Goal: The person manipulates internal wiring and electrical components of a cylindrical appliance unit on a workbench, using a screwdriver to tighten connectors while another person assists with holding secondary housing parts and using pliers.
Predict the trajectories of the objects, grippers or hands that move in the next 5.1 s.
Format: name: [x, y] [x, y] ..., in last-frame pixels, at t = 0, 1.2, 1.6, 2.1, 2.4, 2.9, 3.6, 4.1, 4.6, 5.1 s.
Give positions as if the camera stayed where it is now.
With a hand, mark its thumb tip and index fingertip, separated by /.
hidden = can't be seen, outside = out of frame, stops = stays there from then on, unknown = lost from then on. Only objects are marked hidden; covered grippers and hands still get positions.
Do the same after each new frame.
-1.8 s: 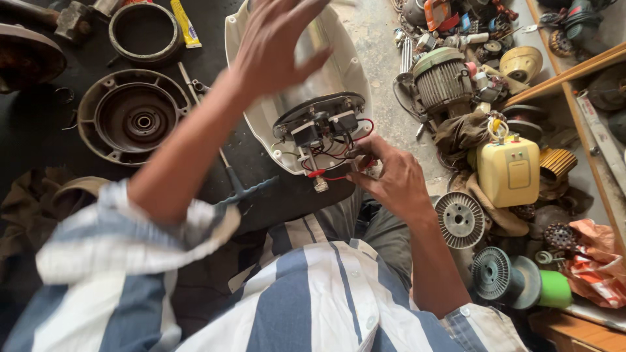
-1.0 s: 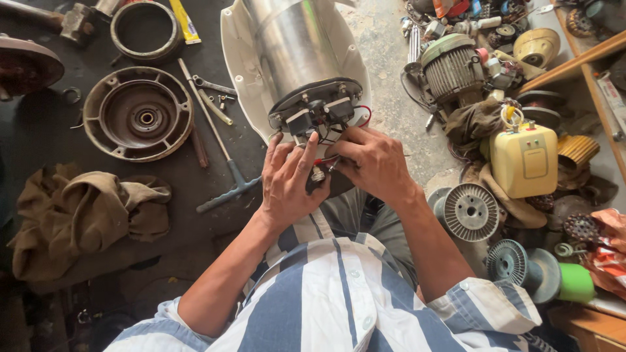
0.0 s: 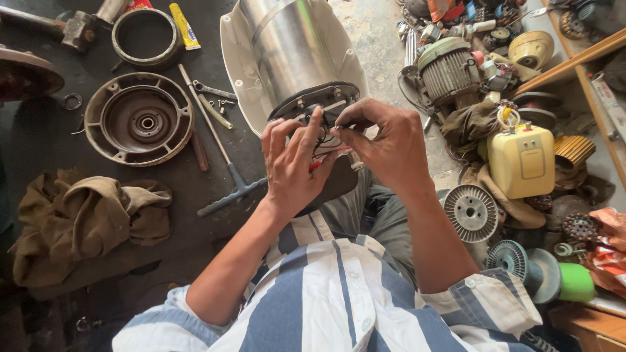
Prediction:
water heater with steel tank in white housing: [296, 66] [296, 66] [296, 66] [296, 66] [296, 66] [296, 66] [296, 66] [296, 66] [296, 66] [315, 46]
small yellow-handled screwdriver: hidden hidden hidden hidden hidden hidden hidden hidden [435, 152] [368, 247]
left hand: [335, 152]/[316, 109] [310, 137]/[283, 82] [309, 145]/[313, 87] [315, 150]/[309, 94] [315, 146]/[309, 92] [324, 143]/[321, 87] [332, 122]/[319, 64] [332, 116]/[299, 51] [310, 97]/[305, 50] [373, 99]/[401, 44]
right hand: [337, 129]/[341, 119] [340, 111]/[347, 106] [342, 103]/[350, 98] [348, 108]/[357, 102] [349, 126]/[355, 118] [342, 103]/[348, 95] [342, 93]/[350, 86] [343, 94]/[344, 87] [458, 114]/[470, 97] [380, 252]/[372, 247]

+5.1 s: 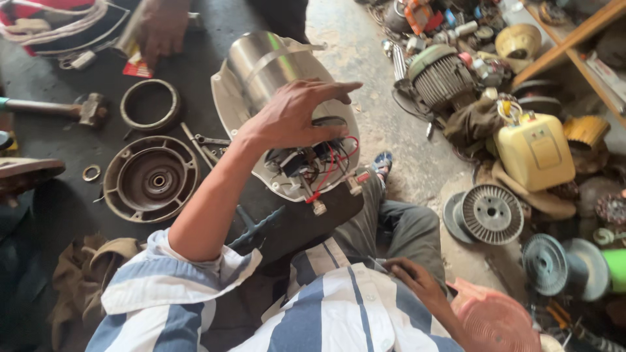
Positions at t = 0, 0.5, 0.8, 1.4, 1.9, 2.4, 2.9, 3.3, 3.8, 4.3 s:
water heater with steel tank in white housing: [280, 102] [287, 96] [285, 93] [282, 89] [283, 86] [284, 93] [283, 98] stops
small yellow-handled screwdriver: [383, 267] [390, 181] [370, 171] [372, 165] [361, 160] [363, 167] [352, 176] stops
left hand: [345, 134]/[358, 81] [329, 150]/[369, 94] [327, 151]/[368, 92] [330, 135]/[369, 89] [328, 134]/[368, 79] [330, 136]/[368, 77] [336, 144]/[369, 86] stops
right hand: [396, 270]/[387, 266] [381, 181]/[378, 162] [362, 171]/[358, 152] [362, 170]/[354, 148] [362, 167]/[354, 144] [356, 168]/[352, 145] [354, 185]/[348, 167] stops

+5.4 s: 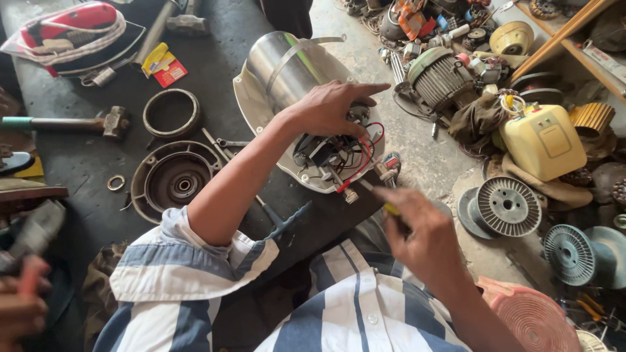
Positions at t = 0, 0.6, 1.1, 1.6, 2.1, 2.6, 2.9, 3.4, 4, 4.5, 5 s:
small yellow-handled screwdriver: [387, 204] [355, 186] [348, 183] [345, 179] [354, 180] [373, 211] [347, 200] [342, 194] [339, 191] stops
left hand: [362, 138]/[391, 77] [338, 174]/[326, 102] [336, 171]/[317, 100] [334, 169]/[314, 97] [333, 169]/[316, 98] [329, 167]/[316, 103] [333, 171]/[317, 104] [333, 171]/[318, 105] [332, 170]/[317, 104] [332, 169]/[313, 102] [331, 169]/[312, 101]
right hand: [385, 208]/[377, 187] [360, 196]/[352, 173] [357, 198]/[347, 171] [352, 189]/[343, 168] [357, 184]/[345, 164] [376, 217]/[367, 199] [358, 216]/[347, 196] [350, 211]/[342, 189] [348, 211]/[339, 191] [344, 207]/[331, 188] [346, 207]/[329, 190]

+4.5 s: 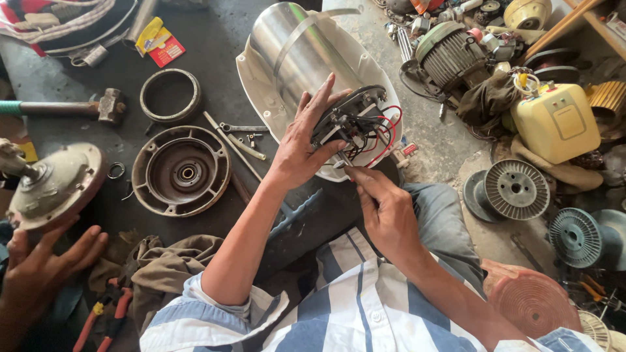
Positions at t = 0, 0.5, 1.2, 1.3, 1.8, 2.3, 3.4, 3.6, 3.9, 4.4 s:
small yellow-handled screwdriver: [351, 168] [355, 171] [411, 218] [422, 223] [458, 212] hidden [408, 137] [408, 137] [406, 136] [418, 124]
left hand: [349, 148]/[332, 76] [349, 149]/[331, 75] [342, 132]/[327, 71] [342, 125]/[330, 73] [358, 132]/[359, 76] [347, 186]/[332, 145] [378, 142]/[317, 85] [396, 161]/[322, 91] [385, 159]/[349, 81] [381, 149]/[358, 78]
right hand: [361, 188]/[348, 168] [364, 188]/[346, 170] [421, 237]/[407, 220] [430, 242]/[418, 225] [448, 216]/[440, 204] [350, 141]/[347, 121] [380, 143]/[385, 133] [382, 142]/[388, 131] [382, 139]/[387, 130] [396, 125]/[403, 120]

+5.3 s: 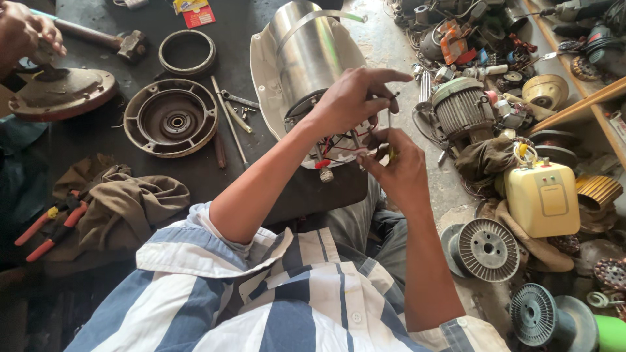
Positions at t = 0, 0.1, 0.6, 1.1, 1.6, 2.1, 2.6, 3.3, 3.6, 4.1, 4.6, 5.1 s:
small yellow-handled screwdriver: [390, 147] [392, 146] [390, 136] [388, 132] [385, 128] [394, 118] [404, 119] [403, 143] [409, 151] [392, 180] [383, 176] [373, 172]
left hand: [382, 105]/[409, 76] [381, 105]/[412, 76] [385, 97]/[408, 65] [391, 97]/[414, 66] [390, 96]/[405, 51] [381, 75]/[403, 45] [363, 128]/[379, 68] [361, 91]/[368, 46] [364, 135]/[384, 86] [356, 195]/[343, 126] [338, 181]/[329, 120] [353, 160]/[344, 108]
right hand: [358, 155]/[374, 139] [362, 151]/[375, 140] [357, 136]/[370, 126] [347, 131]/[362, 117] [367, 120]/[376, 112] [378, 114]/[384, 106] [383, 105]/[394, 102] [385, 136]/[388, 120] [398, 140]/[402, 133] [389, 134]/[388, 125] [345, 131]/[345, 121] [362, 114]/[361, 108]

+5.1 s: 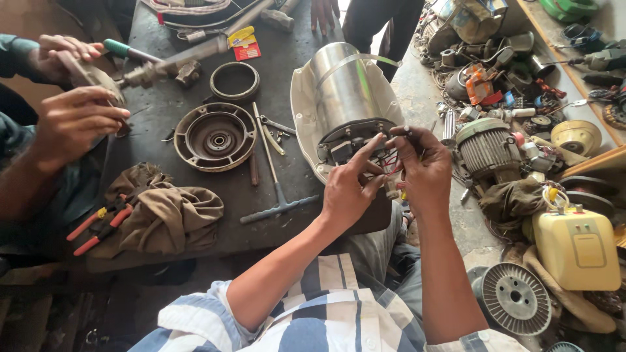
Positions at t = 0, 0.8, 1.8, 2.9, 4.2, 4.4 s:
water heater with steel tank in white housing: [345, 111] [345, 111] [360, 101] [360, 91] [354, 120] [356, 119]
small yellow-handled screwdriver: [403, 192] [445, 161] hidden hidden hidden hidden
left hand: [384, 180]/[379, 132] [384, 176]/[384, 158] [327, 154]/[300, 113] [331, 93]/[335, 45] [307, 48]/[307, 21] [295, 74]/[297, 54]
right hand: [396, 138]/[395, 132] [411, 154]/[418, 136] [406, 130]/[409, 121] [407, 90]/[409, 81] [395, 125]/[389, 121] [396, 129]/[391, 120]

